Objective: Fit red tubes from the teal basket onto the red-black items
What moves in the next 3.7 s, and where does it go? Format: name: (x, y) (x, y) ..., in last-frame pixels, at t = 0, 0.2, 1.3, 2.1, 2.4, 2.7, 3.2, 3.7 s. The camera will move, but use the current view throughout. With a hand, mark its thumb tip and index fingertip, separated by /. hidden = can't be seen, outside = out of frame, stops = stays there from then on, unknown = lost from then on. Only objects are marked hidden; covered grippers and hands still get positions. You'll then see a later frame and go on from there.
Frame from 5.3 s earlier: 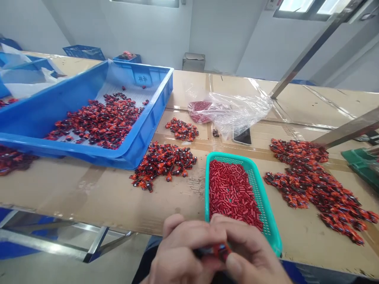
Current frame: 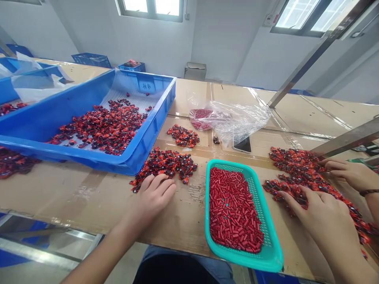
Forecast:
red-black plastic item: hidden (177, 188) (201, 235) (231, 236) (294, 196) hidden hidden hidden
red-black plastic item: hidden hidden hidden hidden hidden hidden (188, 195) (195, 225)
left hand: (166, 187)/(177, 190) (171, 193)/(179, 193) (189, 230)/(200, 239) (219, 240)/(229, 246) (184, 184)/(195, 186) (188, 183)/(199, 183) (189, 189)/(192, 189) (194, 226)/(197, 214)
right hand: (285, 190)/(287, 184) (255, 201)/(252, 190) (214, 239)/(206, 244) (223, 232)/(220, 228) (288, 199)/(286, 197) (265, 203)/(264, 192) (226, 208)/(221, 212) (214, 244)/(217, 254)

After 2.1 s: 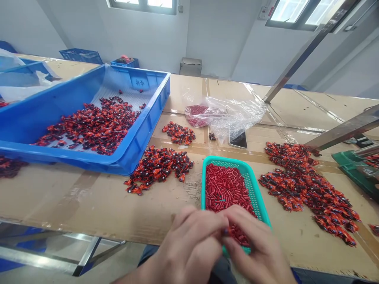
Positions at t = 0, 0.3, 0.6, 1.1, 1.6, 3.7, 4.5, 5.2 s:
red-black plastic item: (226, 233) (288, 190) hidden hidden hidden hidden hidden hidden
red-black plastic item: hidden hidden hidden (184, 193) (188, 224) hidden hidden hidden
red-black plastic item: hidden hidden hidden hidden hidden hidden (190, 200) (208, 240)
left hand: (214, 238)/(224, 243) (180, 182)/(191, 183) (184, 181)/(195, 180) (185, 187)/(188, 187) (189, 225)/(190, 213) (186, 167)/(181, 166) (192, 202)/(197, 195) (197, 248)/(213, 246)
right hand: (219, 229)/(215, 225) (283, 193)/(280, 191) (260, 198)/(259, 187) (222, 204)/(218, 209) (209, 242)/(212, 251) unknown

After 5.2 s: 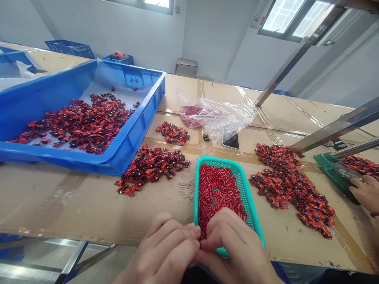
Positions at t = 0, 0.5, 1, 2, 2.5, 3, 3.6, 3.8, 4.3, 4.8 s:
red-black plastic item: hidden hidden hidden (192, 227) (194, 234) (205, 252) (259, 184) hidden hidden hidden
red-black plastic item: hidden hidden hidden hidden hidden hidden hidden hidden (183, 197) (186, 212)
right hand: (190, 249)/(207, 249) (194, 279)/(198, 278) unknown

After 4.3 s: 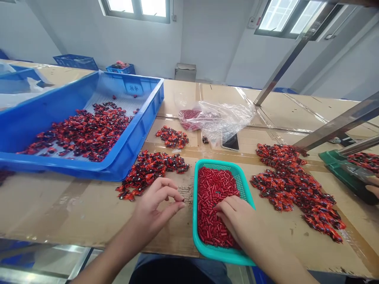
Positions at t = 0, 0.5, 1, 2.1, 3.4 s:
red-black plastic item: (181, 201) (183, 217) (192, 236) (202, 254) hidden
left hand: (179, 197)/(181, 201) (182, 219)/(183, 209) (179, 233)/(190, 239) (191, 243)/(185, 273) (187, 205)/(186, 205)
right hand: (221, 207)/(216, 213) (217, 222)/(213, 226) (201, 235)/(203, 246) (205, 254)/(190, 261) (228, 194)/(224, 200)

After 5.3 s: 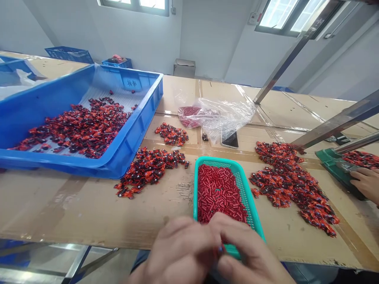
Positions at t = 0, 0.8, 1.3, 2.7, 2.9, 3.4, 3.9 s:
red-black plastic item: hidden hidden (185, 179) (238, 250) (275, 184) hidden hidden
left hand: (207, 248)/(214, 246) (193, 166)/(194, 160) (188, 178)/(190, 180) unknown
right hand: (215, 255)/(206, 253) (220, 209)/(215, 205) (221, 209)/(216, 211) (236, 244)/(225, 224) (266, 191)/(269, 183) (228, 205)/(222, 200) (222, 205)/(219, 208)

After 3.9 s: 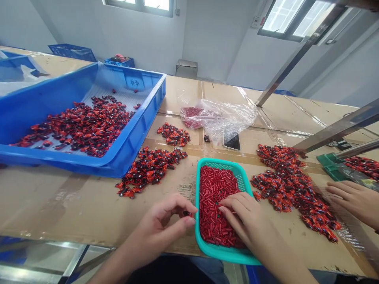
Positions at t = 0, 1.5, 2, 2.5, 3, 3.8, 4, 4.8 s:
red-black plastic item: (187, 214) (206, 259) hidden hidden hidden hidden hidden hidden
red-black plastic item: hidden hidden hidden (135, 195) (158, 213) (201, 254) (211, 280) hidden
left hand: (193, 217)/(197, 217) (203, 262)/(200, 283) (158, 201)/(157, 202) (135, 192)/(139, 192) (158, 214)/(157, 205) (188, 252)/(195, 259) unknown
right hand: (224, 207)/(221, 210) (201, 270)/(195, 281) unknown

